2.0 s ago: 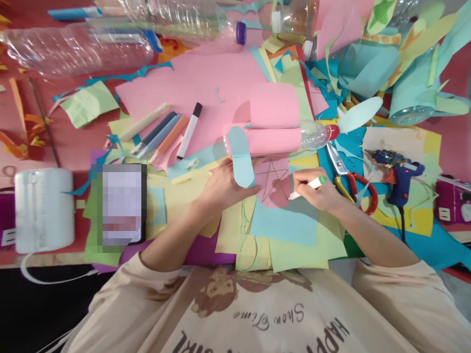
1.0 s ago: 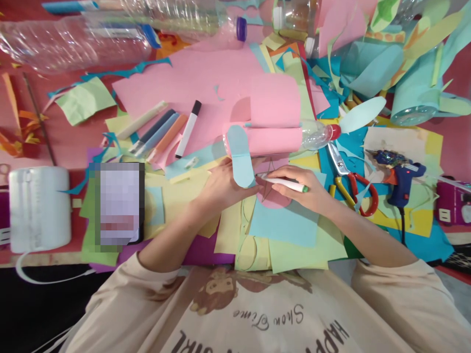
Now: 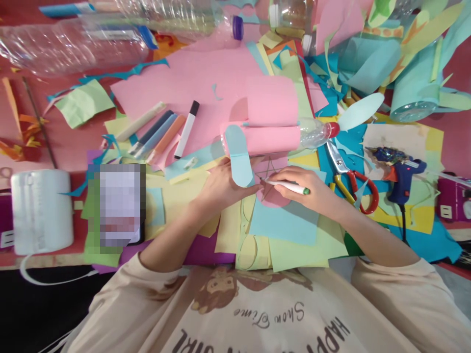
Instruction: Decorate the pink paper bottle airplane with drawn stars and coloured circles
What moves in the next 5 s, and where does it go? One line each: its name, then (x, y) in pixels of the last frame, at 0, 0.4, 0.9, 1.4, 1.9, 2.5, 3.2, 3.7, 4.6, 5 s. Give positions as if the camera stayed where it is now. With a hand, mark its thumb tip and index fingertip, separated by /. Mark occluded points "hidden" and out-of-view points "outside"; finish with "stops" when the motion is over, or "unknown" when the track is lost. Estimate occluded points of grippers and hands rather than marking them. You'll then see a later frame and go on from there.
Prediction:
white marker with green end: (288, 186) (294, 188) (302, 190) (309, 194) (312, 196) (311, 193) (300, 167) stops
right hand: (275, 189)/(268, 187) (281, 192)/(274, 191) (288, 193)/(289, 200) (293, 197)/(296, 206) (299, 198)/(306, 207) (298, 194)/(302, 203) (284, 167)/(281, 166) (281, 171)/(279, 170) stops

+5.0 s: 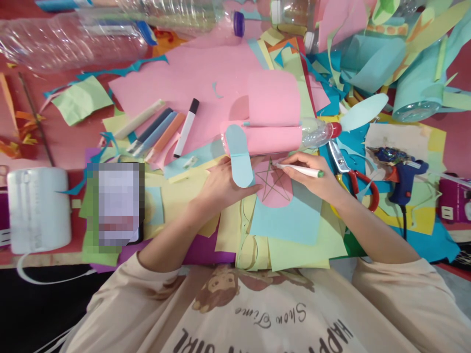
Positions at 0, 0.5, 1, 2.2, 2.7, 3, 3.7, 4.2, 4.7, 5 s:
white marker with green end: (300, 170) (300, 172) (301, 172) (304, 172) (302, 177) (297, 180) (296, 180) (295, 184) stops
right hand: (283, 170)/(280, 170) (282, 173)/(280, 174) (283, 172)/(280, 173) (286, 169)/(287, 174) (281, 177)/(280, 175) (278, 180)/(279, 181) (278, 180)/(278, 181) (276, 186)/(279, 190) (277, 185)/(277, 185) (277, 188)/(280, 191)

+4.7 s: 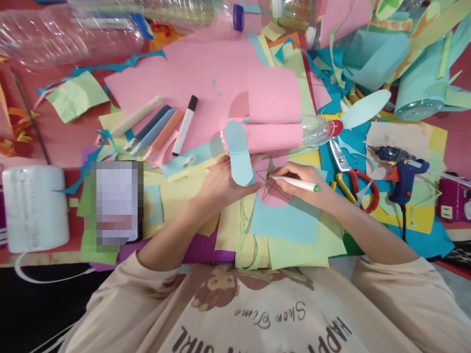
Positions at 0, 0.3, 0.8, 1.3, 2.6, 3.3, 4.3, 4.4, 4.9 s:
right hand: (277, 184)/(277, 184) (277, 187)/(280, 191) (277, 187)/(283, 192) (277, 185)/(279, 186) (276, 183)/(284, 190) (278, 182)/(286, 191) (279, 178)/(283, 185) (279, 176)/(283, 183) (278, 176)/(280, 181)

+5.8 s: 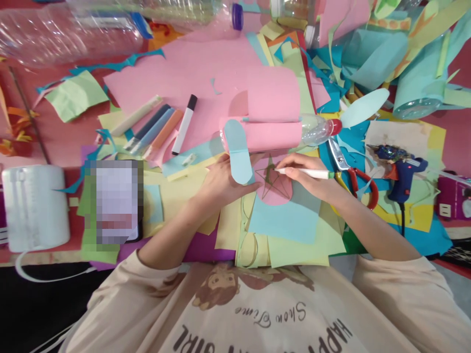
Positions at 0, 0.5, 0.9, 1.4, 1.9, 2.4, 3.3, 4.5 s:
white marker with green end: (305, 173) (291, 168) (292, 167) (292, 165) (312, 167) (301, 186) (301, 186) (304, 177)
right hand: (282, 169)/(279, 174) (270, 169)/(286, 174) (272, 170)/(289, 173) (272, 171)/(289, 173) (287, 167)/(289, 170) (278, 186)/(286, 191) (278, 186)/(284, 190) (281, 177)/(282, 176)

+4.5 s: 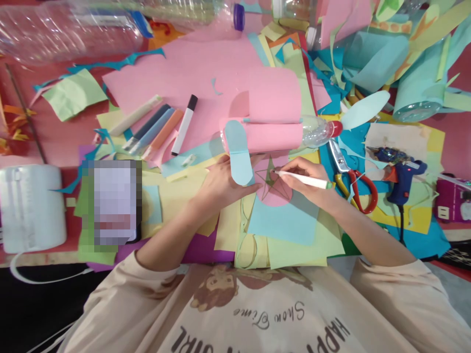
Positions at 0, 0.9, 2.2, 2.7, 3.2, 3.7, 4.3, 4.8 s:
right hand: (281, 179)/(282, 178) (281, 178)/(277, 177) (282, 178)/(282, 180) (283, 179)/(284, 182) (283, 178)/(285, 183) (283, 177)/(290, 184) (286, 178)/(294, 185) (286, 179)/(295, 186)

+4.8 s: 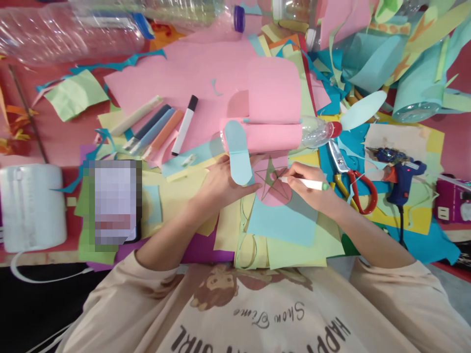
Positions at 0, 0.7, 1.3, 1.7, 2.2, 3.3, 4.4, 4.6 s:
white marker with green end: (305, 182) (299, 190) (302, 182) (302, 183) (297, 190) (301, 181) (298, 186) (299, 185)
right hand: (286, 179)/(295, 186) (282, 183)/(292, 193) (283, 179)/(292, 187) (283, 180)/(290, 187) (283, 182)/(287, 188) (282, 183)/(279, 179) (282, 186)/(284, 187) (281, 185)/(284, 184)

